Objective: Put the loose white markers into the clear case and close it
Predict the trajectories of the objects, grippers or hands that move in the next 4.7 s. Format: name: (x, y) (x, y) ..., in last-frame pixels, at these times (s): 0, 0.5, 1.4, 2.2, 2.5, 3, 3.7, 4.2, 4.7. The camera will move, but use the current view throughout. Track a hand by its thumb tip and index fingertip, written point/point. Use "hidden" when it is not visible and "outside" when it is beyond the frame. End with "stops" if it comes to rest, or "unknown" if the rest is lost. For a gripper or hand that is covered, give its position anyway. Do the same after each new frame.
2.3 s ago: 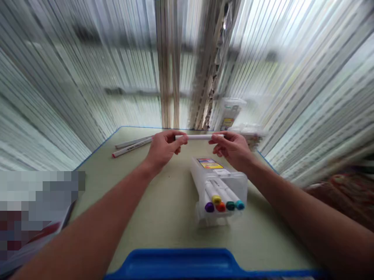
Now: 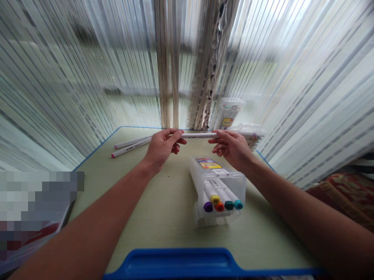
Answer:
left hand: (184, 132)/(184, 134) (190, 137)/(185, 137) (188, 135)/(185, 137) (181, 132)/(185, 134) (179, 132)/(185, 134) (183, 133)/(185, 135) (192, 140)/(186, 140) stops

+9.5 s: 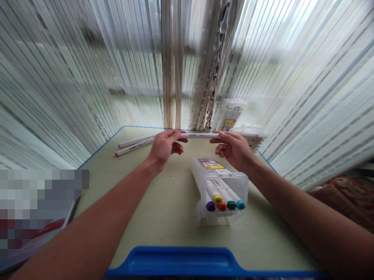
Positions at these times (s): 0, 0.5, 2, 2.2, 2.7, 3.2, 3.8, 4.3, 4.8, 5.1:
white marker with dark green ends: (200, 135) (200, 135) (200, 135) (200, 136) (199, 136) (199, 136) (201, 135) (209, 126) (210, 142) (210, 142)
left hand: (182, 133)/(186, 135) (181, 133)/(186, 134) (182, 133)/(186, 135) (182, 132)/(186, 134) (182, 133)/(186, 135) (183, 133)/(187, 135) (187, 134)/(187, 135) (193, 121)/(191, 124) (194, 146)/(190, 141) (189, 143)/(188, 141)
right hand: (218, 134)/(213, 134) (218, 134)/(213, 133) (218, 134)/(214, 134) (218, 134)/(213, 134) (217, 133)/(213, 134) (218, 133)/(213, 135) (219, 132)/(214, 134) (234, 127)/(230, 125) (234, 146)/(233, 143) (239, 141)/(230, 137)

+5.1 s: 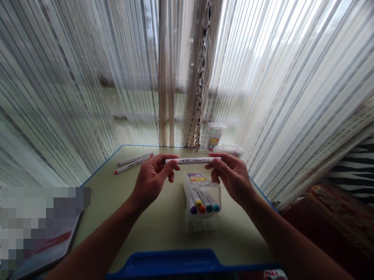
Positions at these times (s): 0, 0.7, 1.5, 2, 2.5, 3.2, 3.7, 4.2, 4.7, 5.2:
white marker with dark green ends: (193, 160) (194, 159) (192, 162) (196, 168) (196, 168) (195, 161) (197, 164) (195, 163) (192, 167) (194, 164)
left hand: (178, 162)/(178, 160) (172, 158)/(179, 158) (181, 168)/(179, 161) (192, 180)/(190, 167) (192, 181)/(191, 168) (181, 167)/(179, 163) (183, 169)/(181, 164) (184, 169)/(181, 164) (186, 174)/(184, 167) (183, 168)/(182, 165)
right hand: (213, 160)/(209, 157) (218, 155)/(209, 155) (211, 162)/(208, 159) (207, 163)/(205, 161) (207, 164)/(205, 163) (212, 160)/(212, 159) (206, 172)/(210, 165) (211, 162)/(211, 161) (206, 168)/(205, 167) (209, 167)/(211, 162)

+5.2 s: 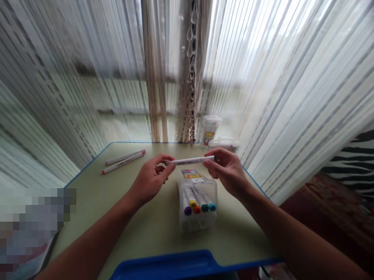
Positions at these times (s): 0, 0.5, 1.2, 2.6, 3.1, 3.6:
left hand: (179, 165)/(178, 162) (181, 165)/(178, 162) (171, 157)/(176, 157) (177, 162)/(180, 160) stops
right hand: (207, 163)/(209, 158) (206, 168)/(208, 161) (207, 159)/(204, 157) (204, 161)/(200, 160) (208, 156)/(201, 157) (206, 159)/(202, 157)

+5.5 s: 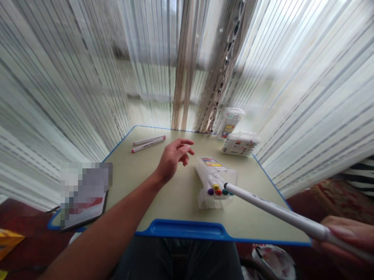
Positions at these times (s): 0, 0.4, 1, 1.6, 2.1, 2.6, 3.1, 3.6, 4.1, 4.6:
white marker with dark green ends: hidden (259, 204) (229, 192) (222, 189) (220, 185) (217, 184) (216, 182) stops
left hand: (190, 147)/(193, 145) (191, 148)/(194, 145) (191, 148)/(195, 147) (191, 149)/(195, 148) (192, 149)/(195, 148) (192, 150)/(195, 148) (192, 150)/(195, 148) (191, 150)/(194, 148) (185, 149)/(185, 149) (155, 148)/(153, 144)

